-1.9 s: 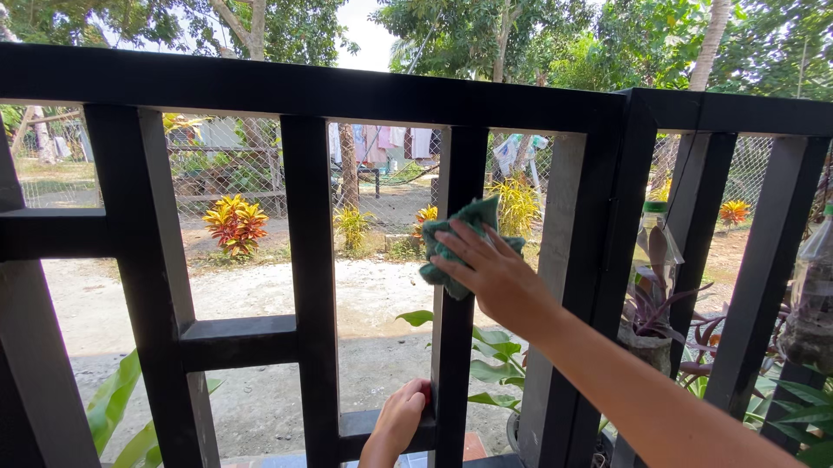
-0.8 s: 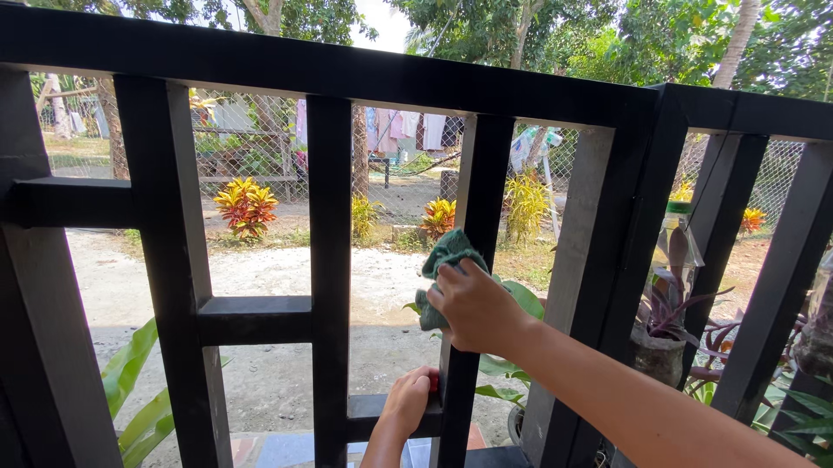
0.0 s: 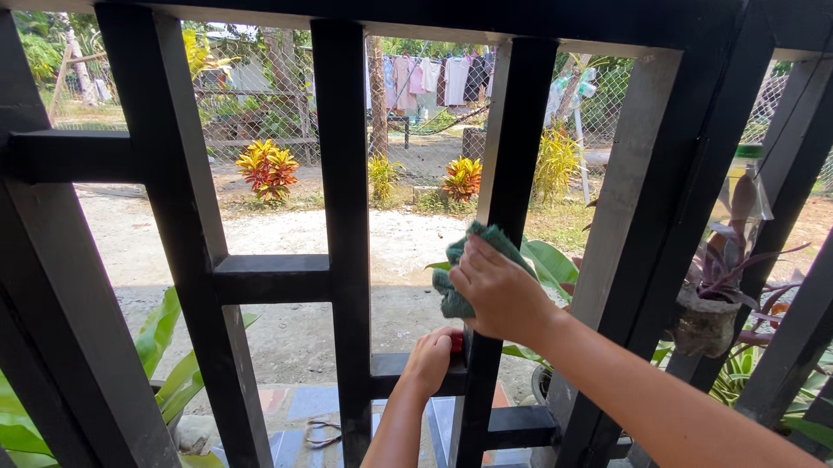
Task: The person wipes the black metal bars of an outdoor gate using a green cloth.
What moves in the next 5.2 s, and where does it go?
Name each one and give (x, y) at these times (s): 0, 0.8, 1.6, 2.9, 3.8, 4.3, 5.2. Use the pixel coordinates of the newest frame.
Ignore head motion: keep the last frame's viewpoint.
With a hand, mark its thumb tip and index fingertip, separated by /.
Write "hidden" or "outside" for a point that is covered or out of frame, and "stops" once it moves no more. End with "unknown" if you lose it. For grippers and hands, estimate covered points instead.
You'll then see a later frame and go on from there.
green cleaning cloth: (476, 268) (467, 352) (427, 356) (417, 345) (402, 363) (432, 402) (473, 398)
left hand: (447, 336)/(466, 334) (427, 345)/(409, 306) (356, 344)/(323, 326) (363, 339)/(349, 321) stops
right hand: (464, 318)/(459, 273) (433, 370)/(447, 355) (418, 364)/(422, 344) (408, 357)/(413, 327) (386, 387)/(384, 351) (427, 426)/(398, 408) (472, 418)/(441, 397)

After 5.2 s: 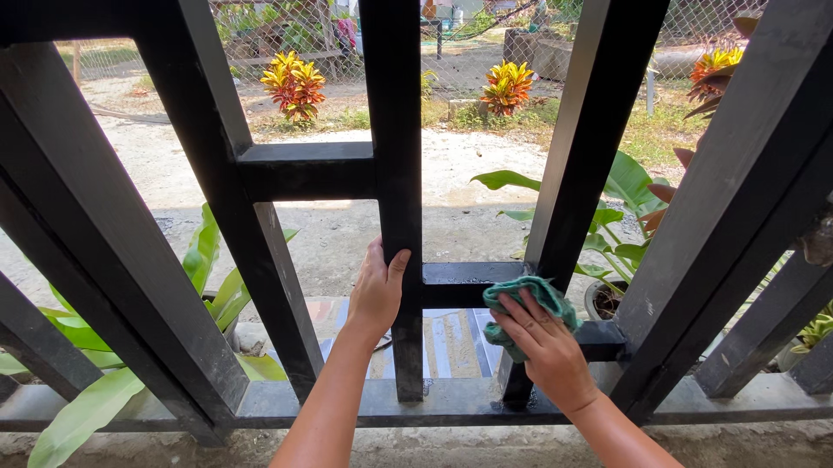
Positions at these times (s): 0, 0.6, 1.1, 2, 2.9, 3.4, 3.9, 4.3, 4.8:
green cleaning cloth: (528, 312) (500, 271) (624, 98) (443, 296) (456, 271) (454, 266) (452, 261) (455, 269) (438, 288)
left hand: (406, 245)/(388, 231) (405, 247)/(389, 234) (406, 245)/(389, 231) (405, 248)/(386, 234) (402, 247)/(389, 237) (398, 253)/(369, 243) (400, 252)/(386, 243) (405, 253)/(395, 246) (408, 259)/(401, 252)
right hand: (526, 333)/(492, 311) (491, 298)/(492, 258) (584, 134)/(596, 85) (443, 320)/(440, 285) (454, 279)/(451, 259) (444, 271)/(456, 261) (445, 267)/(453, 254) (455, 282)/(462, 252) (428, 292)/(438, 274)

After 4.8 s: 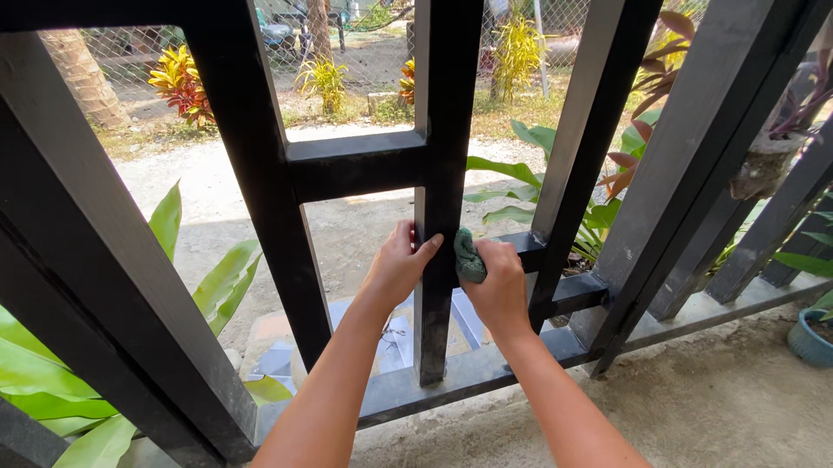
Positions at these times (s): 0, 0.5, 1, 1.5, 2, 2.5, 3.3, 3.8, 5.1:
green cleaning cloth: (471, 257) (442, 267) (448, 102) (447, 253) (451, 162) (459, 150) outside outside (465, 6)
left hand: (442, 235)/(424, 231) (431, 238)/(425, 225) (398, 230)/(421, 226) (405, 230)/(423, 234) (419, 230)/(414, 232) (405, 156)/(409, 130) (377, 19)/(418, 72) outside outside
right hand: (462, 263)/(470, 244) (435, 286)/(445, 261) (438, 121)/(440, 86) (440, 274)/(432, 250) (441, 180)/(432, 151) (443, 174)/(436, 140) outside outside (449, 30)/outside

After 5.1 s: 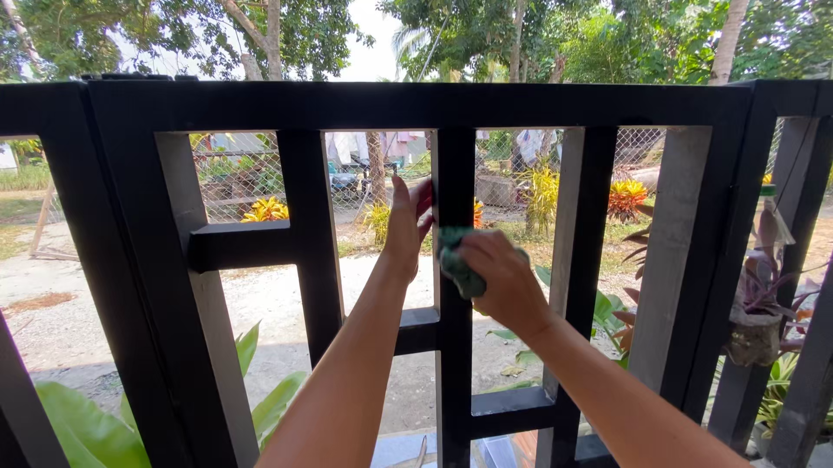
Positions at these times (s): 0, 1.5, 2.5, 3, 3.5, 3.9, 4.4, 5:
green cleaning cloth: (466, 260) (459, 380) (462, 444) outside (466, 455) outside outside outside
left hand: (392, 181)/(434, 178) (421, 367)/(432, 324) (444, 404)/(445, 393) (457, 414)/(444, 393) (454, 412)/(443, 393) (454, 411)/(441, 391) (453, 413)/(441, 393) outside/(440, 456)
right hand: (457, 271)/(457, 252) (454, 386)/(456, 372) (453, 457)/(453, 443) outside (461, 465)/(458, 446) outside outside/(454, 464) outside

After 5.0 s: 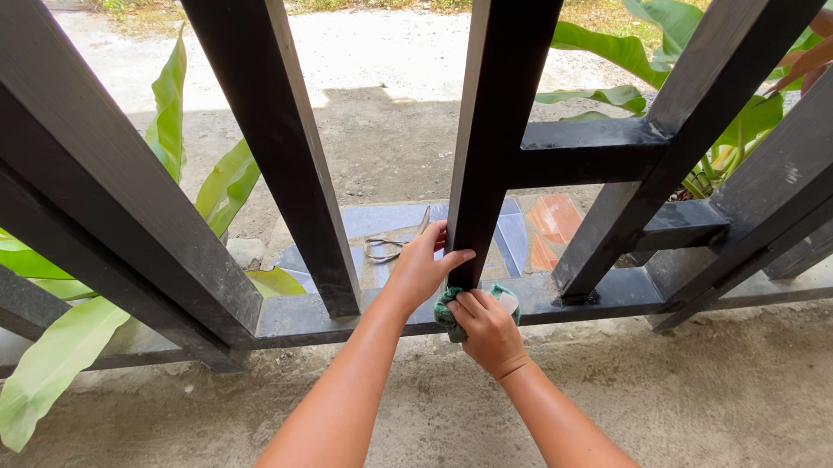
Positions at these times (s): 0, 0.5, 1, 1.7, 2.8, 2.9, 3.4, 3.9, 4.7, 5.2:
green cleaning cloth: (469, 311) (481, 316) (478, 320) (533, 295) (514, 321) (507, 325) (550, 293) (552, 280) (495, 315) (553, 293)
left hand: (470, 255)/(456, 227) (471, 251)/(455, 226) (473, 251)/(455, 226) (474, 252)/(457, 227) (480, 260)/(463, 234) (480, 259)/(461, 232) (480, 262)/(463, 238) stops
right hand: (463, 322)/(452, 303) (472, 327)/(458, 305) (469, 332)/(454, 313) (539, 317)/(507, 287) (510, 335)/(488, 305) (515, 336)/(492, 314) (546, 301)/(541, 287) (540, 281)/(534, 257) (499, 331)/(495, 315) (544, 297)/(544, 293)

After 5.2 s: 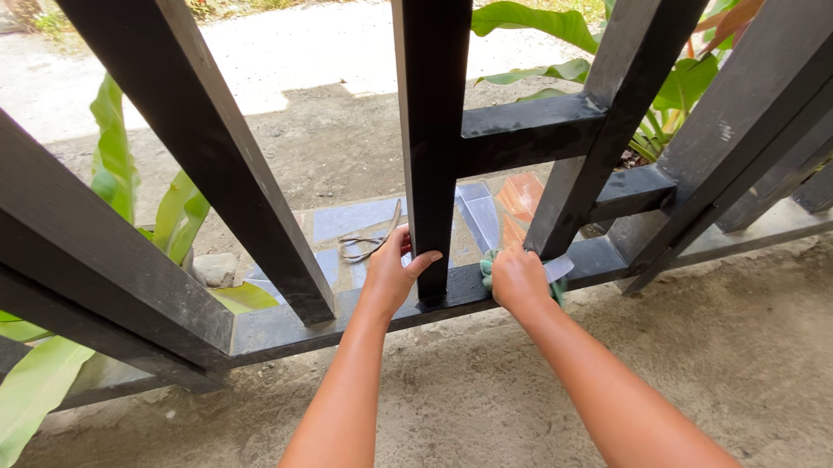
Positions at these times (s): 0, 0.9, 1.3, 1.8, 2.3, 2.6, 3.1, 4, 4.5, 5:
green cleaning cloth: (513, 274) (399, 356) (558, 318) (508, 296) (415, 330) (426, 350) (469, 311) (505, 313) (502, 305) (493, 269)
left hand: (440, 256)/(419, 233) (433, 270)/(415, 239) (432, 270)/(414, 241) (429, 269)/(411, 242) (430, 270)/(412, 242) (415, 270)/(399, 246) (449, 291)/(444, 282) (487, 292)/(448, 280) (486, 310)/(470, 294) (429, 253)/(450, 265)
right hand: (505, 279)/(505, 276) (388, 350)/(402, 330) (567, 296)/(590, 300) (493, 288)/(504, 281) (377, 335)/(394, 316) (458, 317)/(437, 316) (497, 313)/(494, 288) (526, 270)/(524, 247) (506, 299)/(517, 257) (494, 264)/(496, 245)

